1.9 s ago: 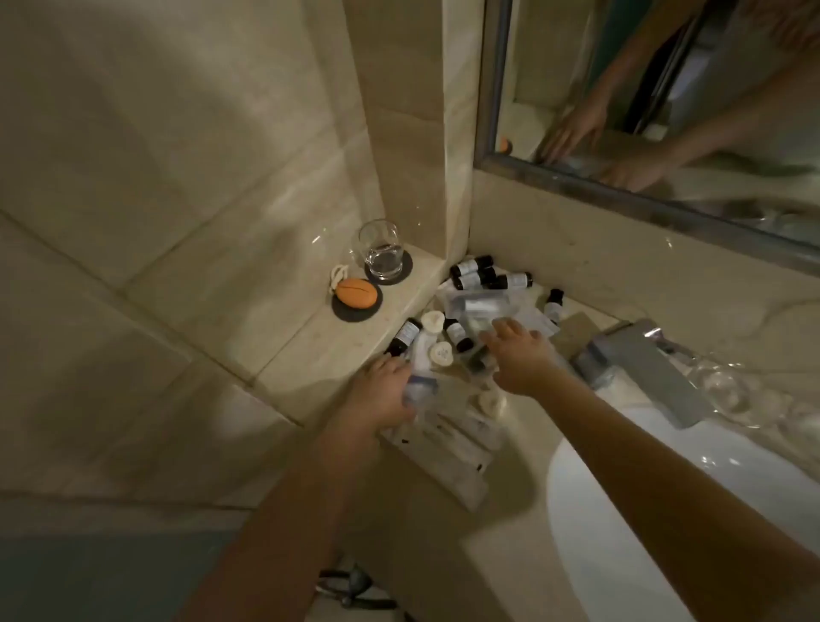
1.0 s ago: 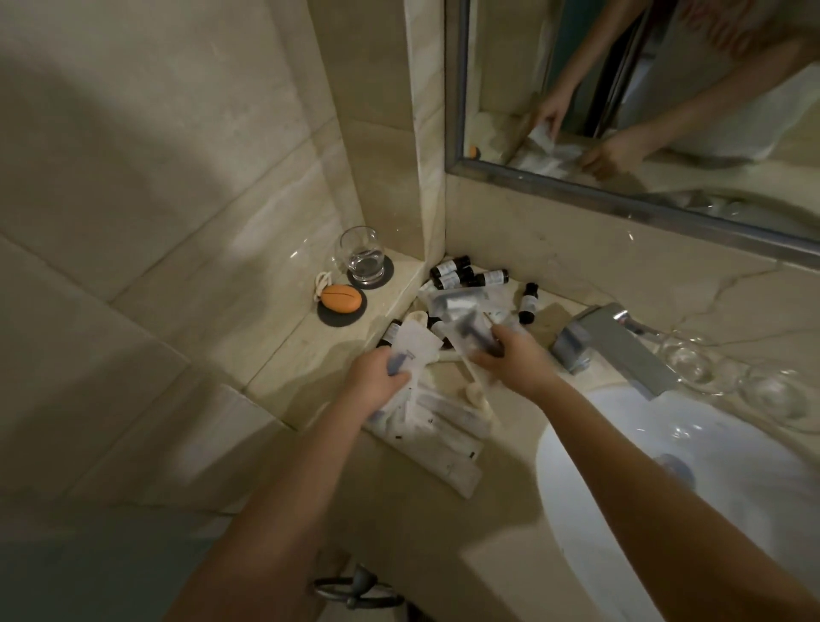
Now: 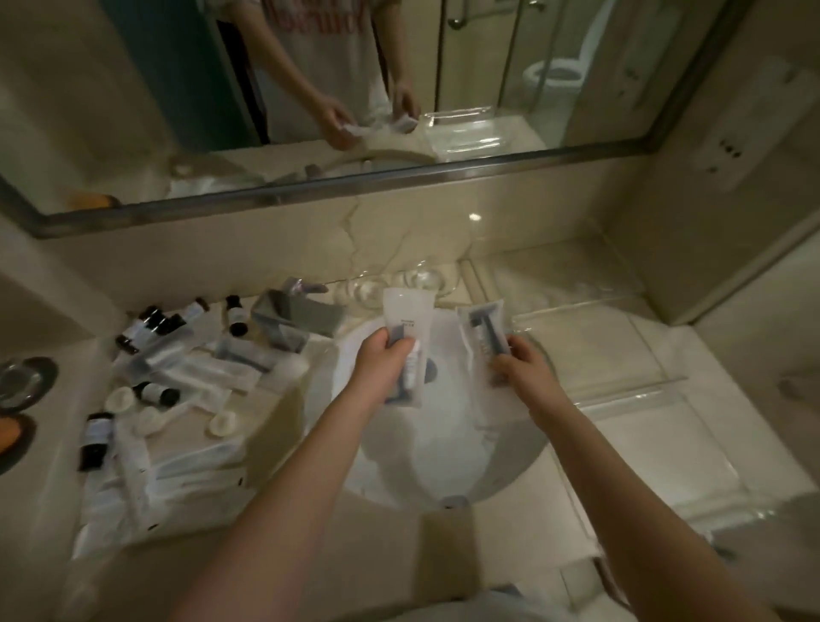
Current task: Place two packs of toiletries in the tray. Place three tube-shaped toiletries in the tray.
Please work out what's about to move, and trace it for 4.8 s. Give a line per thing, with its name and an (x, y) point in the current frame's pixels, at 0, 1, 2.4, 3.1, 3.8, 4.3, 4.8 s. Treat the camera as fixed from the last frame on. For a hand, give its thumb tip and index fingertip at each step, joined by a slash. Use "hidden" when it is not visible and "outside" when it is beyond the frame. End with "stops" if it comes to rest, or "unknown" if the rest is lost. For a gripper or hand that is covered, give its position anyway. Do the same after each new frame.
frosted razor kit packet: (406, 349) (464, 285) (538, 297) (541, 261) (539, 265) (545, 273) (545, 273)
frosted razor kit packet: (489, 353) (505, 277) (516, 250) (517, 268) (511, 272) stops
left hand: (411, 338)/(413, 341) (465, 272)/(467, 273) (535, 314)/(538, 319) (530, 301)/(516, 262) (523, 292)/(508, 254) (388, 365)/(376, 352) (172, 477)/(158, 461)
right hand: (493, 363)/(489, 355) (514, 279)/(527, 272) (547, 282)/(551, 272) (542, 264)/(556, 256) (547, 267)/(558, 253) (428, 362)/(426, 333) (238, 480)/(235, 452)

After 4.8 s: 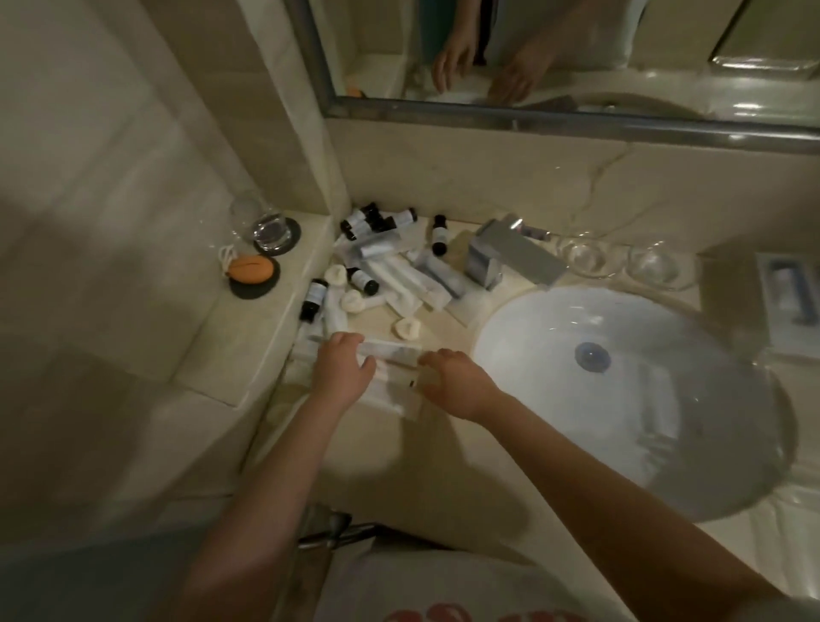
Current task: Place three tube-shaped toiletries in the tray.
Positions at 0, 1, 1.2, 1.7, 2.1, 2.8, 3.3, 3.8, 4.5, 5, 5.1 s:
long white toiletry packet: (384, 400) (366, 374) (386, 365) (532, 360) (703, 391) outside outside outside outside stops
long white toiletry packet: (334, 318) (332, 329) (345, 321) (453, 287) (618, 302) (762, 338) (773, 331) (776, 331) outside outside outside
left hand: (371, 357)/(360, 339) (339, 347)/(336, 340) (347, 351)/(346, 346) (474, 307)/(459, 307) (628, 326)/(618, 326) (760, 370)/(749, 366) (761, 358)/(756, 357) (764, 360)/(755, 358) (814, 414)/(791, 393) outside (817, 412)/outside
right hand: (422, 385)/(421, 359) (404, 390)/(399, 372) (422, 389)/(418, 375) (569, 409)/(573, 398) (734, 441)/(755, 443) outside outside outside outside outside outside

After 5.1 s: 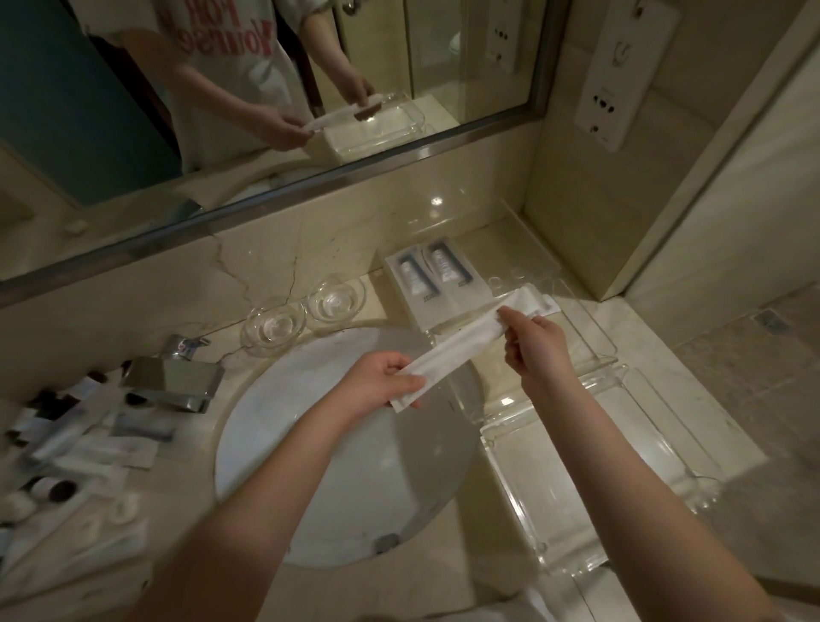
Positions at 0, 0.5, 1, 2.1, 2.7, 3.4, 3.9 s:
long white toiletry packet: (463, 348) (491, 353) (438, 303) (509, 349) (504, 343) stops
left hand: (425, 380)/(427, 373) (474, 369)/(475, 354) (460, 289)/(461, 289) (467, 376)/(472, 346) (462, 364)/(469, 345) (345, 405)/(337, 381) (151, 540)/(148, 522)
right hand: (500, 311)/(513, 325) (514, 295)/(523, 290) (503, 330)/(489, 338) (548, 322)/(570, 312) (529, 341)/(536, 329) (393, 391)/(396, 366) (201, 507)/(204, 483)

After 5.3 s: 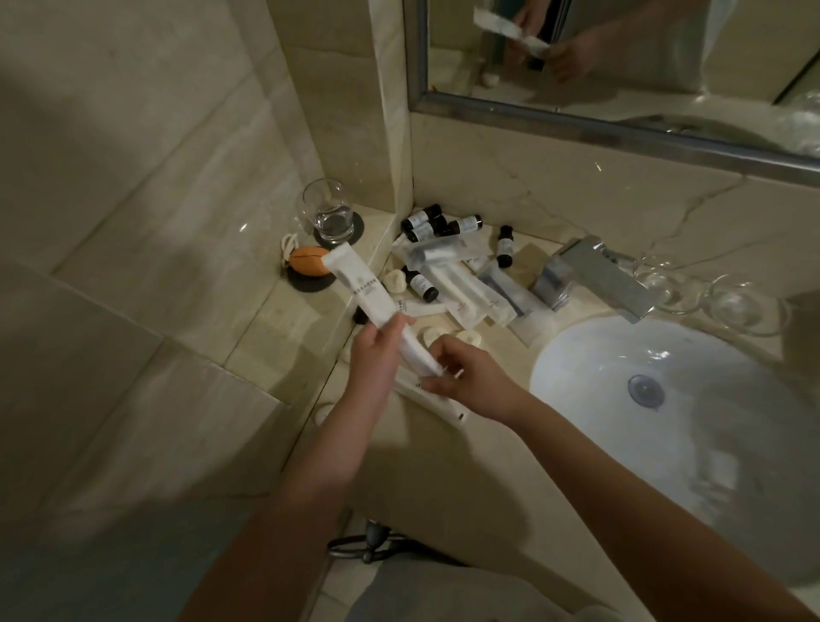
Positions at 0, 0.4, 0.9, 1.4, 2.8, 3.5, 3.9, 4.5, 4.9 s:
long white toiletry packet: (429, 399) (389, 376) (414, 359) (606, 330) outside outside outside outside outside
long white toiletry packet: (384, 314) (329, 312) (362, 310) (515, 300) outside outside outside outside outside
left hand: (400, 314)/(414, 317) (345, 316)/(353, 322) (374, 314)/(378, 321) (534, 292)/(540, 306) outside outside outside outside outside
right hand: (422, 383)/(434, 369) (416, 406)/(425, 371) (444, 393)/(448, 390) (625, 396)/(627, 388) outside outside outside outside outside

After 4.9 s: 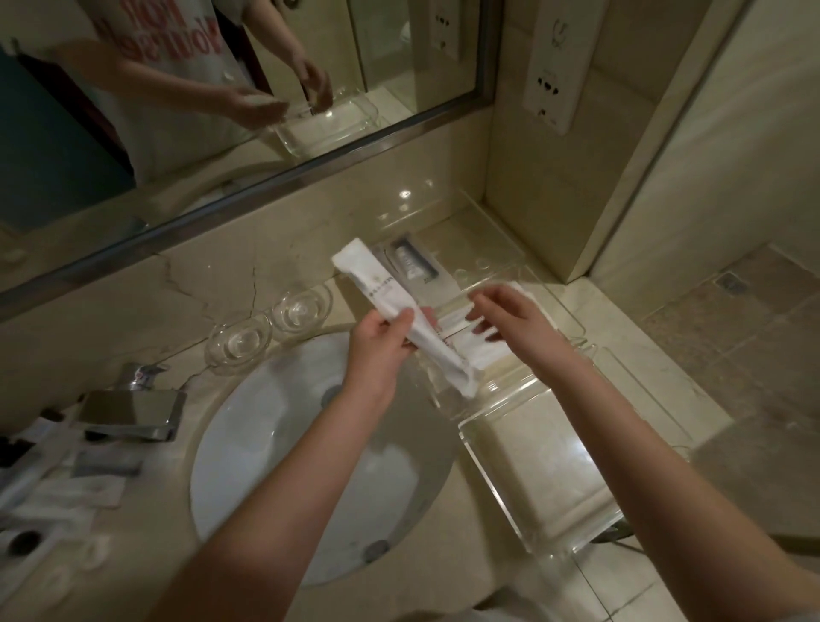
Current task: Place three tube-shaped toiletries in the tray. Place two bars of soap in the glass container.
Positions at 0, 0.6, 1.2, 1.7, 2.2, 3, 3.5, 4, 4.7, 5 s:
long white toiletry packet: (405, 317) (455, 332) (498, 367) (490, 372) (479, 373) (522, 351) stops
small round wrapped soap: (54, 585) (54, 585) (54, 585) (54, 585) (54, 585) (54, 585) (54, 585) (58, 578) (9, 543) (116, 430)
small round wrapped soap: (94, 551) (94, 551) (94, 551) (94, 551) (94, 551) (94, 551) (94, 551) (92, 551) (87, 509) (207, 408)
left hand: (411, 312)/(417, 304) (424, 332)/(418, 329) (448, 388)/(444, 384) (450, 395)/(458, 387) (437, 380)/(434, 366) (129, 562)/(120, 538) outside (49, 596)/(43, 560) (9, 559)/outside (123, 447)/(94, 431)
right hand: (476, 298)/(465, 301) (524, 322)/(523, 331) (543, 324)/(558, 337) (511, 365)/(519, 353) (494, 353)/(501, 327) (185, 523)/(186, 489) (79, 576)/(72, 537) (73, 562)/(76, 540) (76, 535)/(58, 519) (187, 426)/(190, 411)

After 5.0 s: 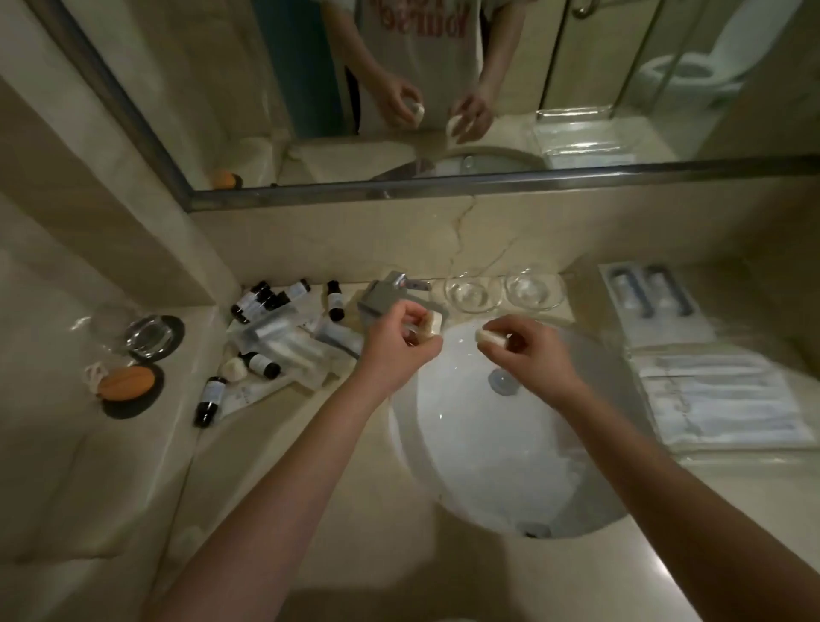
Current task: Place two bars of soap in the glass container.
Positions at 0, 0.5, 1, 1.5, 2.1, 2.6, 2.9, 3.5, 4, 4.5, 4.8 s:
small round wrapped soap: (432, 323) (476, 277) (449, 259) (426, 253) (476, 264) (465, 290) (464, 296) (463, 290) stops
small round wrapped soap: (491, 339) (541, 277) (470, 288) (465, 281) (480, 286) (494, 289) (487, 288) (490, 282) (478, 292) stops
left hand: (441, 339)/(429, 316) (487, 285)/(478, 268) (463, 268)/(455, 249) (428, 254)/(433, 247) (483, 258)/(464, 251) (468, 292)/(468, 275) (464, 299)/(462, 280) (468, 283)/(461, 266) (413, 297)/(405, 276) (247, 416)/(236, 403) (188, 433)/(176, 416)
right hand: (479, 345)/(484, 335) (539, 280)/(543, 279) (466, 291)/(469, 282) (456, 276)/(453, 263) (481, 267)/(475, 247) (490, 298)/(491, 279) (484, 297)/(487, 284) (487, 291)/(490, 269) (470, 297)/(464, 277) (308, 382)/(301, 359) (245, 375)/(239, 350)

